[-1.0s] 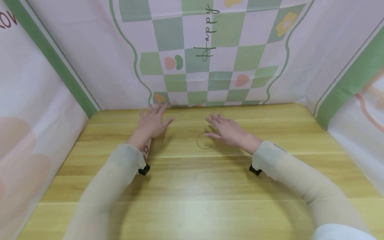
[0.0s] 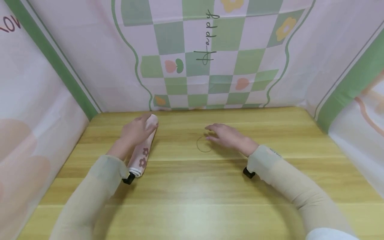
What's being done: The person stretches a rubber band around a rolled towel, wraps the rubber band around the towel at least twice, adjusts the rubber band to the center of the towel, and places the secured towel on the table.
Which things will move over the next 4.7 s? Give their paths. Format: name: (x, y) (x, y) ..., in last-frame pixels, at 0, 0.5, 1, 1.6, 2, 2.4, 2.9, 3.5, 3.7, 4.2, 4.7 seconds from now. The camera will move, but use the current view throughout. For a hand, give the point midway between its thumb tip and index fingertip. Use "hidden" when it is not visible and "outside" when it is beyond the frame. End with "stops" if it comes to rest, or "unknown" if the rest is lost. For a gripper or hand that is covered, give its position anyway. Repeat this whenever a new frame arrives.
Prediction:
rolled pink towel with flowers: (145, 145) (145, 145) (145, 145) (142, 143) (142, 141) (141, 142) (144, 142) (144, 139) (145, 137) (148, 134) (152, 133)
thin brown rubber band: (205, 144) (205, 144) (205, 144) (205, 144) (205, 143) (205, 143) (206, 143) (205, 142) (205, 142) (205, 138) (205, 129)
left hand: (162, 119) (156, 123) (153, 126) (153, 133) (155, 135) (155, 135) (155, 133) (157, 130) (158, 130) (162, 126) (170, 128)
right hand: (214, 133) (216, 135) (214, 135) (213, 136) (214, 136) (214, 133) (213, 134) (213, 132) (213, 130) (212, 127) (211, 123)

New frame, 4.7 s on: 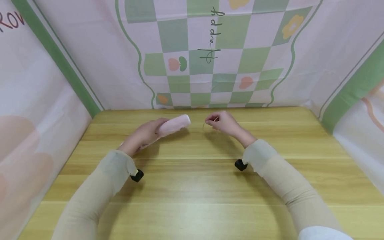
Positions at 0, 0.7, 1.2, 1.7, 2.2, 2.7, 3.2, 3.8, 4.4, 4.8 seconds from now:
rolled pink towel with flowers: (157, 134) (165, 136) (169, 139) (170, 141) (170, 140) (172, 139) (173, 138) (171, 137) (169, 135) (168, 134)
thin brown rubber band: (208, 128) (206, 127) (202, 127) (201, 127) (198, 126) (195, 128) (189, 128) (190, 124) (189, 121) (187, 122)
left hand: (173, 127) (181, 132) (185, 134) (187, 135) (187, 132) (188, 133) (189, 131) (185, 129) (183, 126) (181, 127)
right hand: (214, 122) (213, 120) (209, 120) (206, 120) (204, 121) (201, 123) (197, 125) (200, 127) (200, 129) (199, 130)

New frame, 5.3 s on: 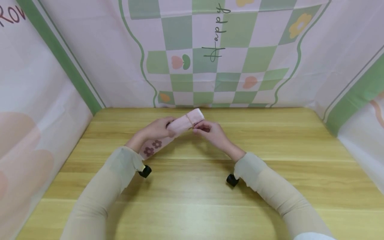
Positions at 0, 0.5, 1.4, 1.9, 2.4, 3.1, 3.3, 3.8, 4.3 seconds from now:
rolled pink towel with flowers: (170, 133) (169, 135) (170, 134) (170, 133) (169, 132) (167, 130) (166, 129) (165, 128) (162, 125)
left hand: (185, 127) (191, 126) (193, 120) (191, 119) (190, 117) (185, 111) (185, 110) (181, 110) (178, 108)
right hand: (202, 130) (201, 130) (202, 130) (204, 130) (208, 132) (211, 134) (212, 133) (215, 136) (220, 136)

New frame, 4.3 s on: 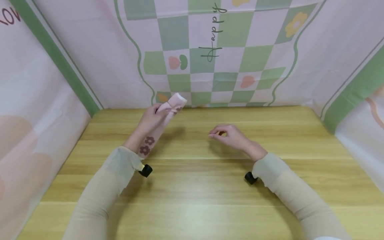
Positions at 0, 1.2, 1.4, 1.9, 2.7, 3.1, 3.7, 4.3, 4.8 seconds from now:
rolled pink towel with flowers: (160, 126) (160, 126) (162, 125) (162, 124) (168, 127) (169, 125) (173, 126) (173, 123) (178, 124)
thin brown rubber band: (188, 118) (191, 118) (190, 116) (189, 113) (190, 116) (188, 115) (196, 105) (197, 108) (206, 109)
left hand: (176, 108) (177, 107) (179, 107) (178, 106) (183, 110) (184, 107) (187, 106) (188, 105) (196, 111)
right hand: (218, 136) (224, 138) (220, 138) (221, 128) (215, 132) (212, 134) (223, 97) (224, 102) (235, 98)

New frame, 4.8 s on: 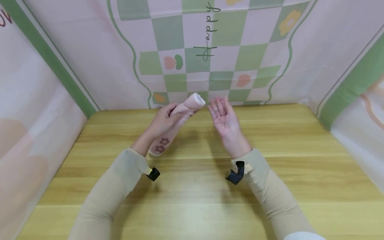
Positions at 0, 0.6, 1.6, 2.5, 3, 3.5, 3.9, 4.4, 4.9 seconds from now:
rolled pink towel with flowers: (174, 124) (174, 125) (171, 125) (167, 129) (167, 129) (167, 127) stops
thin brown rubber band: (202, 108) (199, 113) (199, 118) (195, 126) (193, 126) (188, 121) (186, 119) (186, 115) (185, 115)
left hand: (192, 111) (193, 113) (191, 121) (197, 126) (195, 125) (191, 121) (189, 119) (187, 114) (186, 114)
right hand: (231, 97) (217, 105) (207, 112) (201, 121) (199, 123) (198, 123) (197, 122) (202, 121) (201, 127)

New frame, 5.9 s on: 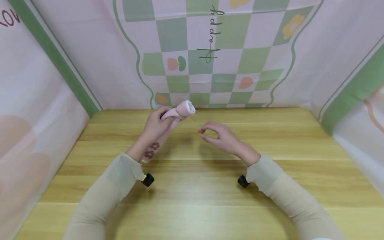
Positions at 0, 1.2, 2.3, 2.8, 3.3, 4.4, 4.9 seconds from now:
rolled pink towel with flowers: (165, 130) (165, 129) (162, 130) (163, 130) (166, 131) (173, 132) (174, 131)
thin brown rubber band: (187, 119) (191, 119) (190, 120) (191, 120) (194, 121) (195, 121) (191, 119)
right hand: (209, 134) (214, 135) (216, 137) (218, 137) (220, 137) (224, 135) (209, 133)

